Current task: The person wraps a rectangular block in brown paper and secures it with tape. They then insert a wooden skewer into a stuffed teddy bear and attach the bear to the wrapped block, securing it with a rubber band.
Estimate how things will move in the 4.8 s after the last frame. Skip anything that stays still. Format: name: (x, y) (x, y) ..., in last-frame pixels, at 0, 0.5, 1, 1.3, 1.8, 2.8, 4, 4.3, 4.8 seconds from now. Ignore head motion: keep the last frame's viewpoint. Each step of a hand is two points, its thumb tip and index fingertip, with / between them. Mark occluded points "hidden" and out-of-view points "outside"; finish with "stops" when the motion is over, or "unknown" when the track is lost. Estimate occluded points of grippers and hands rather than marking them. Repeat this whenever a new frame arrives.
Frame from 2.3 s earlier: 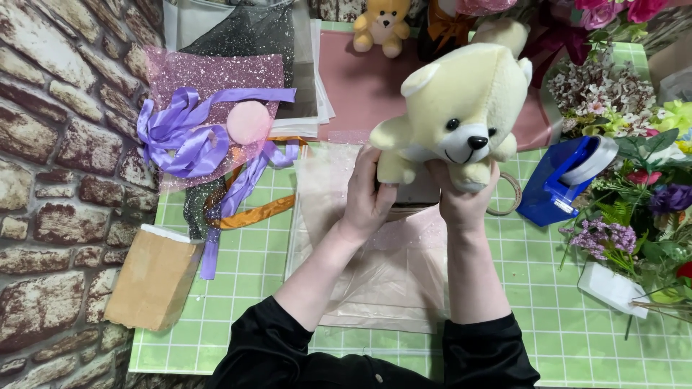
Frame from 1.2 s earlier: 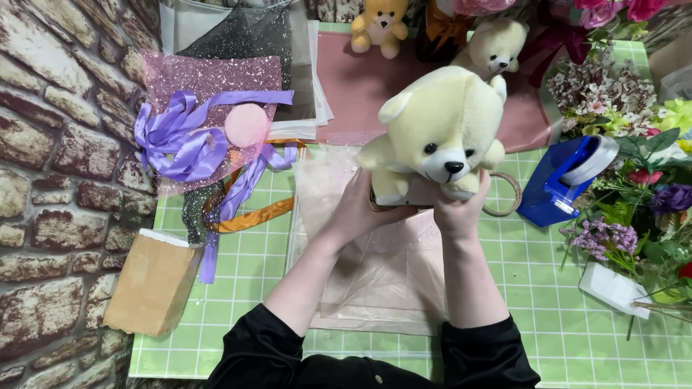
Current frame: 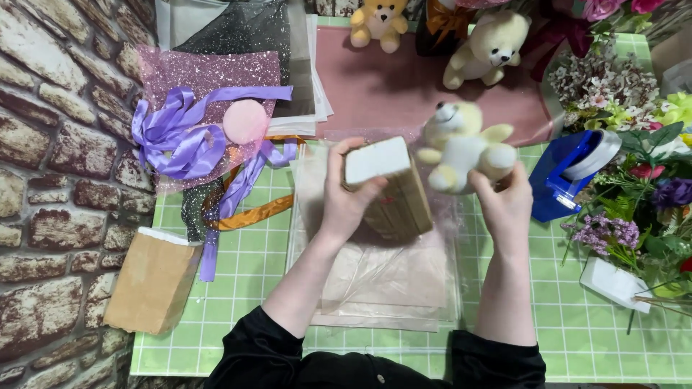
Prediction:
cream teddy bear on a stick: (463, 149) (464, 147) (464, 147) (464, 147) (464, 147) (525, 92) (487, 115) (485, 117) (515, 103)
white foam block wrapped in brown cardboard: (387, 189) (395, 190) (417, 224) (417, 220) (379, 168) (403, 173) (383, 175) (382, 175) (400, 186)
left hand: (388, 178)/(359, 140) (370, 178)/(344, 141) (420, 256)/(390, 181) (427, 249)/(394, 182) (395, 190)/(358, 130) (408, 201)/(384, 145) (409, 208)/(386, 151) (405, 208)/(386, 151) (377, 224)/(398, 148)
right hand: (474, 175)/(494, 167) (438, 251)/(434, 207) (425, 264)/(429, 219) (413, 256)/(418, 212) (472, 206)/(464, 208) (524, 154)/(541, 142) (470, 184)/(515, 176) (468, 185)/(517, 178) (501, 180)/(527, 171)

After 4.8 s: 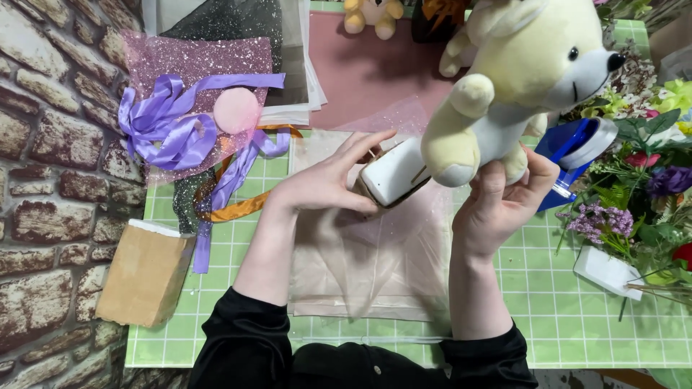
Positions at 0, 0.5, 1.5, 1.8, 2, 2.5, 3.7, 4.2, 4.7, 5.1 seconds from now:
cream teddy bear on a stick: (514, 86) (599, 110) (558, 107) (588, 94) (559, 78) (517, 88) (484, 92) (451, 119) (450, 128) (449, 131)
white foam block wrapped in brown cardboard: (396, 174) (405, 144) (418, 168) (412, 173) (410, 177) (407, 176) (410, 186) (416, 192) stops
left hand: (373, 212)/(394, 134) (429, 202)/(391, 105) (412, 181)/(387, 120) (411, 203)/(385, 139) (406, 206)/(391, 150) (413, 211)/(393, 145) (412, 206)/(397, 152) (409, 205)/(387, 142) (409, 202)/(384, 138) (411, 201)/(378, 137)
right hand: (498, 166)/(525, 158) (547, 164)/(542, 157) (516, 157)/(506, 156) (533, 153)/(551, 146) (512, 158)/(540, 151) (482, 160)/(528, 154) (469, 162)/(514, 156) (445, 171)/(484, 164) (446, 177)/(478, 168) (442, 177)/(472, 168)

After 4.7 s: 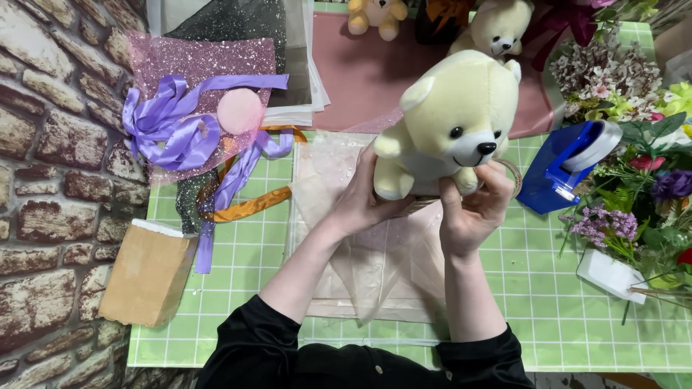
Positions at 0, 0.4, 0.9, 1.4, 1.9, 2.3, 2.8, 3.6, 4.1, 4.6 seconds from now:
cream teddy bear on a stick: (451, 128) (450, 131) (445, 127) (445, 125) (441, 129) (434, 127) (409, 123) (387, 118) (397, 117) (401, 122)
white foam block wrapped in brown cardboard: (419, 194) (419, 197) (418, 199) (420, 196) (417, 199) (405, 202) (405, 199) (405, 198) (412, 199) (404, 199)
left hand: (410, 202)/(385, 138) (412, 201)/(379, 136) (408, 198)/(382, 166) (409, 195)/(387, 163) (406, 198)/(380, 171) (379, 187)/(372, 168) (375, 184)/(371, 162) (369, 182)/(357, 159) (375, 182)/(366, 160) (373, 183)/(363, 161)
right hand: (447, 177)/(480, 168) (443, 177)/(473, 168) (447, 193)/(487, 167) (454, 189)/(484, 168) (447, 192)/(474, 175) (445, 192)/(470, 172) (505, 174)/(505, 157) outside (675, 311)/outside (661, 298)/(673, 290)

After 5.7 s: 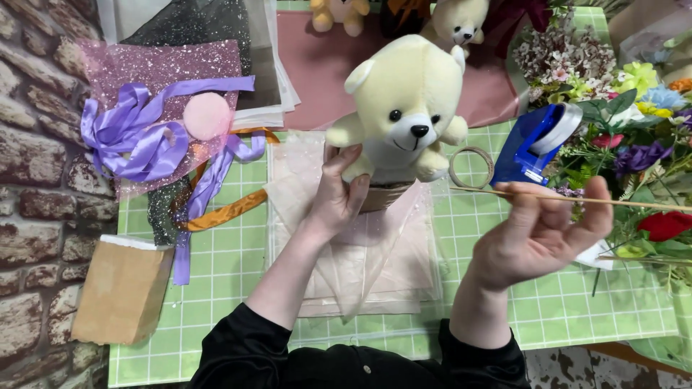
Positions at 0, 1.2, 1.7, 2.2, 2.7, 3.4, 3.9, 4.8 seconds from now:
long wooden skewer: (573, 199) (453, 166) (454, 162) (448, 154) (479, 170) (452, 162) (447, 153) (442, 153)
left hand: (362, 176)/(356, 149) (362, 181)/(360, 153) (360, 183)/(359, 158) (358, 182)/(357, 159) (357, 180)/(357, 157) (360, 181)/(356, 156) (357, 181)/(355, 158) (382, 195)/(359, 162)
right hand: (539, 188)/(599, 189) (403, 164)/(406, 170) (410, 154)/(422, 162) (405, 155)/(413, 160) (432, 164)/(440, 161) (429, 161)/(433, 162) (425, 160)/(432, 168) (459, 139)/(482, 120)

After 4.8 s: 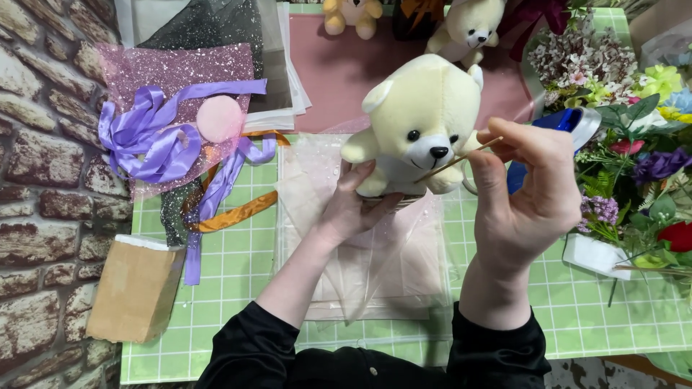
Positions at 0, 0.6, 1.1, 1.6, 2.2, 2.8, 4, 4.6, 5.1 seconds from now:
cream teddy bear on a stick: (417, 128) (420, 133) (421, 137) (419, 140) (421, 140) (429, 141) (418, 126) (415, 128) (411, 131)
long wooden skewer: (458, 160) (464, 158) (465, 165) (464, 168) (460, 173) (450, 189) (446, 180) (440, 184) (436, 185)
left hand: (393, 198)/(371, 165) (390, 195)/(377, 165) (384, 194)/(373, 172) (390, 197)/(375, 175) (393, 191)/(377, 169) (394, 197)/(361, 163) (387, 176)/(364, 155) (384, 176)/(363, 156) (381, 177)/(361, 160)
right hand: (476, 146)/(500, 127) (478, 140)/(478, 146) (479, 148)/(475, 155) (475, 147)/(473, 155) (454, 163)/(454, 172) (433, 198)/(450, 188) (431, 168)/(484, 158) (428, 168)/(453, 171) (441, 177)/(456, 174)

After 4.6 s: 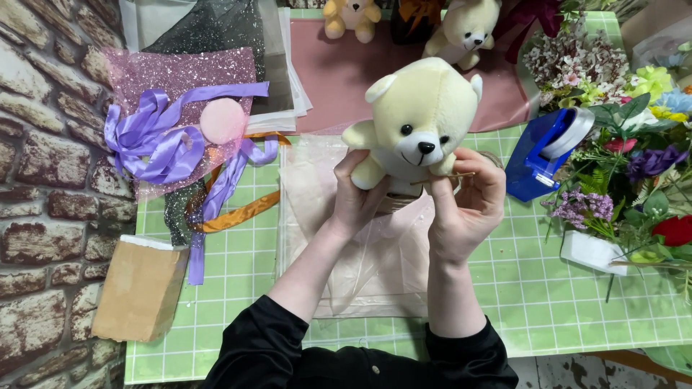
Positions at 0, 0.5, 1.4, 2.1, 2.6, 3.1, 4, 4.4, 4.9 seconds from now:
cream teddy bear on a stick: (415, 126) (412, 130) (419, 124) (420, 124) (424, 128) (432, 133) (433, 139) (432, 139) (427, 145)
long wooden skewer: (441, 178) (438, 179) (442, 173) (440, 174) (441, 179) (473, 187) hidden hidden hidden
left hand: (386, 174)/(365, 154) (383, 175)/(363, 158) (387, 174)/(365, 152) (390, 180)/(364, 152) (391, 174)/(375, 151) (386, 180)/(379, 158) (371, 189)/(363, 144) (375, 182)/(371, 139) (377, 181)/(371, 138)
right hand: (430, 163)/(454, 166) (442, 171)/(457, 169) (458, 169)/(478, 148) (445, 164)/(449, 159) (447, 171)/(450, 168) (511, 185)/(506, 181) (446, 170)/(467, 153) (443, 172)/(471, 151) (439, 177)/(472, 149)

